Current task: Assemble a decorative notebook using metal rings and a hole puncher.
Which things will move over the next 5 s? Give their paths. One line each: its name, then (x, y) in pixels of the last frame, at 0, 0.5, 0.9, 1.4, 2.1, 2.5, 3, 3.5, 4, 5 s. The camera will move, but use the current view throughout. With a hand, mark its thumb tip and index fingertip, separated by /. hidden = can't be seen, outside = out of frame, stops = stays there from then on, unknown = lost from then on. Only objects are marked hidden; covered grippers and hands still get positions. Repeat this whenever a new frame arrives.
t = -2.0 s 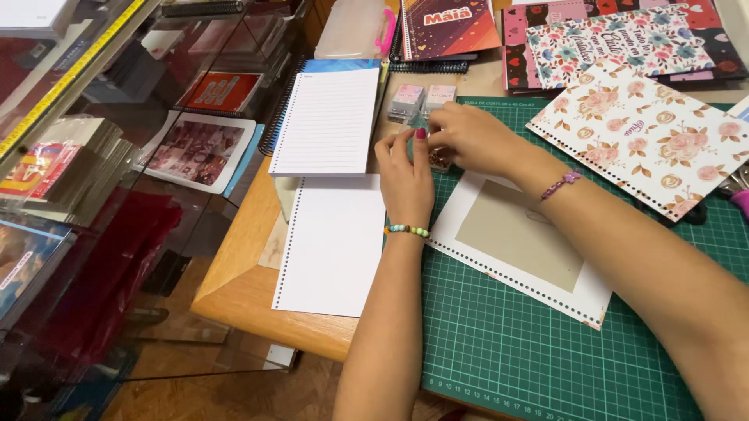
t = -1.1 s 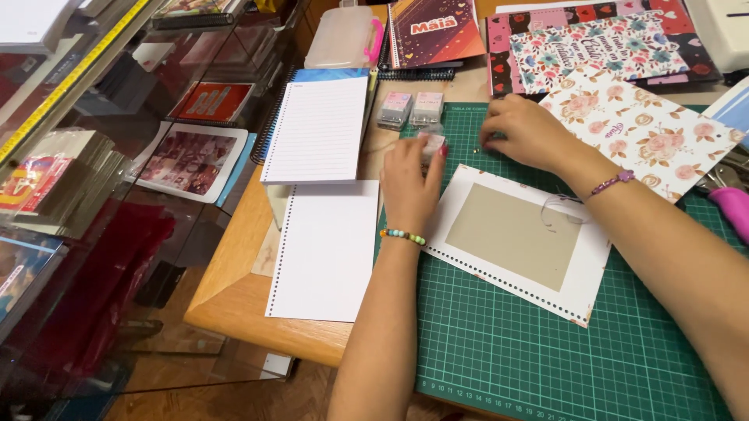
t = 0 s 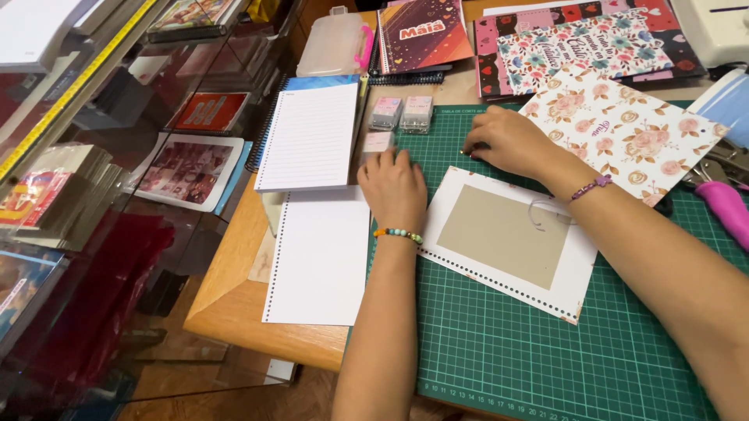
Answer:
floral notebook cover: (620, 131) (620, 131) (600, 134) (608, 138) (511, 96) (472, 92) (467, 98) (471, 96) (505, 95) (532, 98)
gold elastic cord: hidden hidden hidden hidden hidden (596, 152) (589, 149) (598, 140) (510, 224) hidden
left hand: (416, 169)/(407, 157) (467, 182)/(459, 163) (554, 262)/(557, 213) (557, 258)/(558, 208) (455, 156)/(455, 152) (425, 153)/(424, 146) (429, 155)/(416, 138) (433, 159)/(433, 136) (462, 160)/(468, 138) (470, 166)/(464, 151)
right hand: (476, 155)/(471, 151) (556, 140)/(554, 133) (613, 138)/(611, 120) (657, 111)/(651, 85) (580, 125)/(585, 115) (594, 124)/(594, 114) (606, 125)/(607, 121) (624, 78)/(608, 80) (495, 153)/(491, 156) (487, 158)/(485, 162)

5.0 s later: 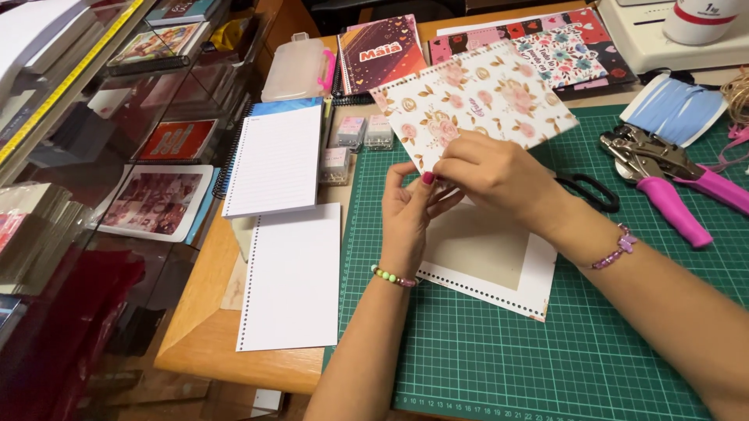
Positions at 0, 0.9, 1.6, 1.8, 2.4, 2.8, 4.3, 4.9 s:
floral notebook cover: (472, 110) (485, 101) (535, 224) (537, 227) (535, 231) (537, 232) (551, 264) (530, 217)
gold elastic cord: hidden hidden (485, 257) (504, 249) (507, 249) (507, 249) hidden (416, 170)
left hand: (429, 176)/(423, 162) (408, 173)/(388, 155) (447, 177)/(448, 178) (446, 174)/(451, 180) (448, 175)/(452, 178) (437, 170)/(449, 180) (472, 184)/(471, 176) (443, 169)/(444, 176)
right hand: (441, 167)/(440, 171) (423, 186)/(420, 170) (466, 165)/(458, 161) (466, 172)/(453, 160) (468, 169)/(464, 171) (469, 169)/(471, 172) (352, 154)/(344, 156) (444, 165)/(453, 165)

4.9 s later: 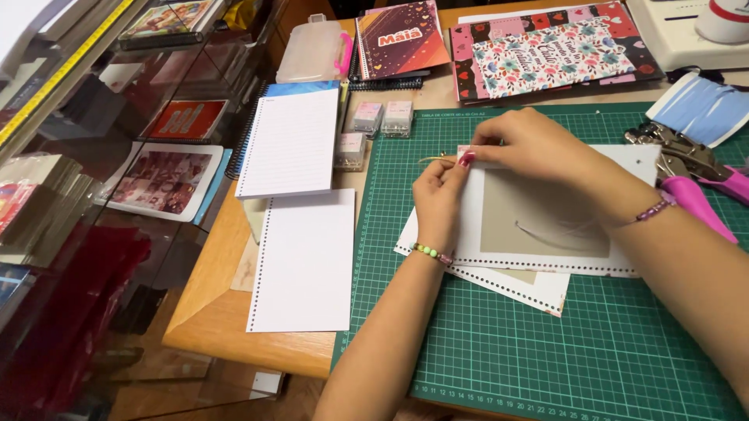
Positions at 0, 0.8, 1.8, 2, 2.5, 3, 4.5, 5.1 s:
floral notebook cover: (552, 210) (559, 200) (561, 196) (574, 175) (606, 89) (599, 98) (554, 94) (555, 75)
gold elastic cord: (437, 158) (438, 160) (435, 159) (433, 145) hidden hidden (442, 154) (420, 163)
left hand: (464, 158)/(465, 165) (470, 152)/(480, 169) (473, 155)/(469, 153) (471, 148)/(462, 140) (462, 153)/(514, 197) (491, 180)/(507, 201) (491, 176)/(495, 192) (444, 159)/(456, 167)
right hand: (467, 153)/(476, 154) (478, 159)/(483, 153) (480, 157)/(485, 150) (484, 145)/(490, 134) (497, 177)/(502, 174) (505, 199)/(505, 191) (512, 167)/(518, 170) (461, 135)/(474, 139)

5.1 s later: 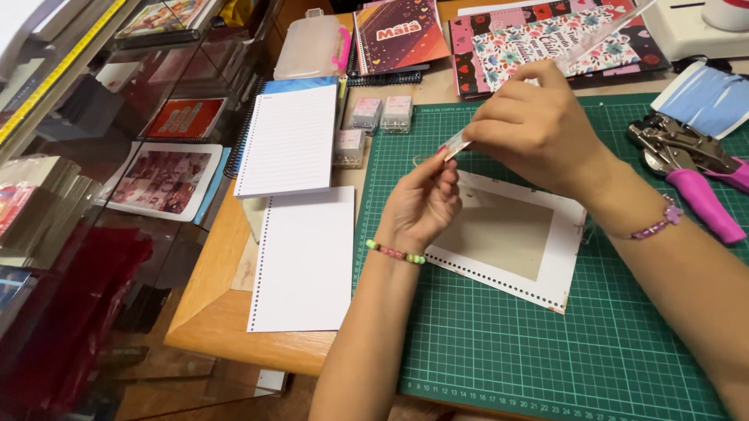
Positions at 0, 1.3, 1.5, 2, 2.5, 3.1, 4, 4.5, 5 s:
floral notebook cover: (556, 68) (544, 94) (553, 87) (549, 82) (552, 87) (528, 77) (531, 68) (502, 75) (470, 76)
gold elastic cord: (419, 160) (415, 175) (415, 177) (406, 176) (408, 177) (403, 176) (413, 174) stops
left hand: (444, 155)/(456, 164) (452, 162)/(460, 173) (456, 146)/(468, 187) (453, 157)/(459, 172) (454, 156)/(456, 181) (448, 154)/(448, 177) (465, 158)/(471, 172) (474, 161)/(472, 178) (466, 160)/(471, 172)
right hand: (460, 131)/(473, 135) (467, 152)/(468, 152) (463, 159)/(462, 159) (469, 149)/(468, 149) (473, 152)/(470, 150) (467, 141)/(466, 144) (469, 151)/(477, 151) (490, 161)/(484, 149) (492, 136)/(496, 131)

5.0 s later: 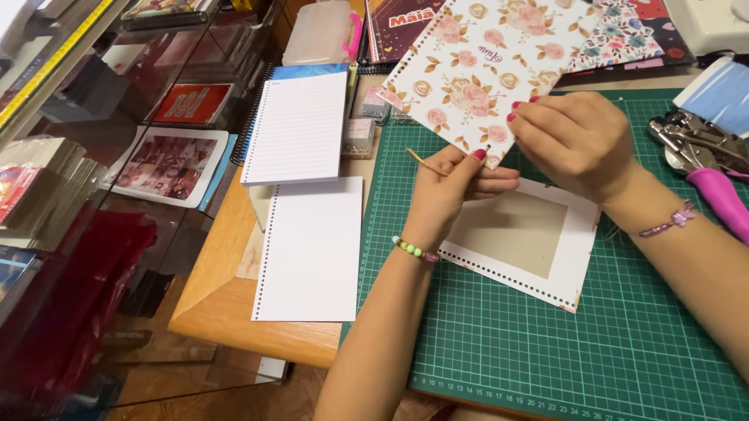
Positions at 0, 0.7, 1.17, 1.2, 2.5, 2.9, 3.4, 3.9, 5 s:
floral notebook cover: (489, 64) (394, 60) (409, 61) (408, 59) (404, 60) (410, 59) (420, 59) (410, 58) (436, 63)
gold elastic cord: (425, 163) (370, 153) (383, 153) (384, 153) (403, 166) (410, 162) (422, 163) (416, 159) (434, 154)
tiny metal eyelet: hidden (463, 144) (472, 133) (471, 132) (444, 133) hidden hidden hidden hidden
left hand: (481, 153)/(485, 166) (414, 139)/(419, 139) (426, 141)/(431, 141) (427, 141)/(432, 141) (439, 145)/(443, 155) (438, 147)/(440, 165) (444, 149)/(445, 166) (436, 144)/(438, 164) (453, 143)/(454, 157)
right hand: (511, 128)/(514, 123) (475, 147)/(471, 140) (470, 137)/(470, 129) (472, 136)/(471, 126) (440, 131)/(442, 122) (443, 127)/(462, 99) (454, 128)/(462, 125) (447, 125)/(479, 93) (461, 128)/(472, 121)

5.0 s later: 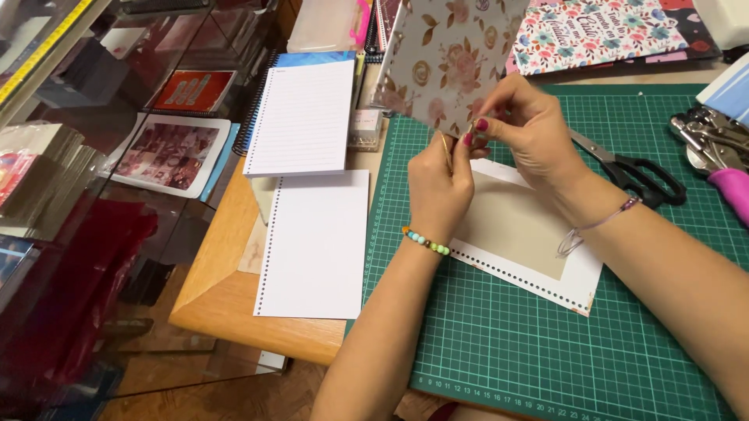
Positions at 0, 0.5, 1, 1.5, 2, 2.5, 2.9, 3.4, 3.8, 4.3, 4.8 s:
floral notebook cover: (451, 53) (456, 51) (447, 50) (437, 53) (439, 54) (442, 49) (426, 47) (400, 51) (406, 54) (382, 59) (431, 64)
gold elastic cord: (446, 150) (448, 147) (441, 149) (435, 151) (428, 150) (422, 146) (413, 144) (391, 149) (408, 166) (456, 183) (404, 154)
tiny metal eyelet: hidden hidden (471, 129) (468, 136) (466, 143) (466, 138) hidden hidden hidden hidden hidden
left hand: (466, 139)/(466, 153) (465, 139)/(463, 155) (460, 138)/(456, 159) (458, 143)/(466, 133) (453, 143)/(453, 165) (457, 136)/(452, 154) (446, 134)/(430, 165) (431, 127)/(439, 132) (417, 132)/(428, 133) (408, 141)/(418, 139) (437, 143)/(450, 137)
right hand: (476, 123)/(487, 116) (477, 124)/(469, 97) (473, 121)/(473, 98) (468, 122)/(484, 98) (464, 124)/(485, 98) (466, 123)/(476, 88) (467, 117)/(505, 61) (494, 121)/(495, 116) (499, 140)/(495, 135) (501, 146)/(501, 134) (458, 131)/(456, 131)

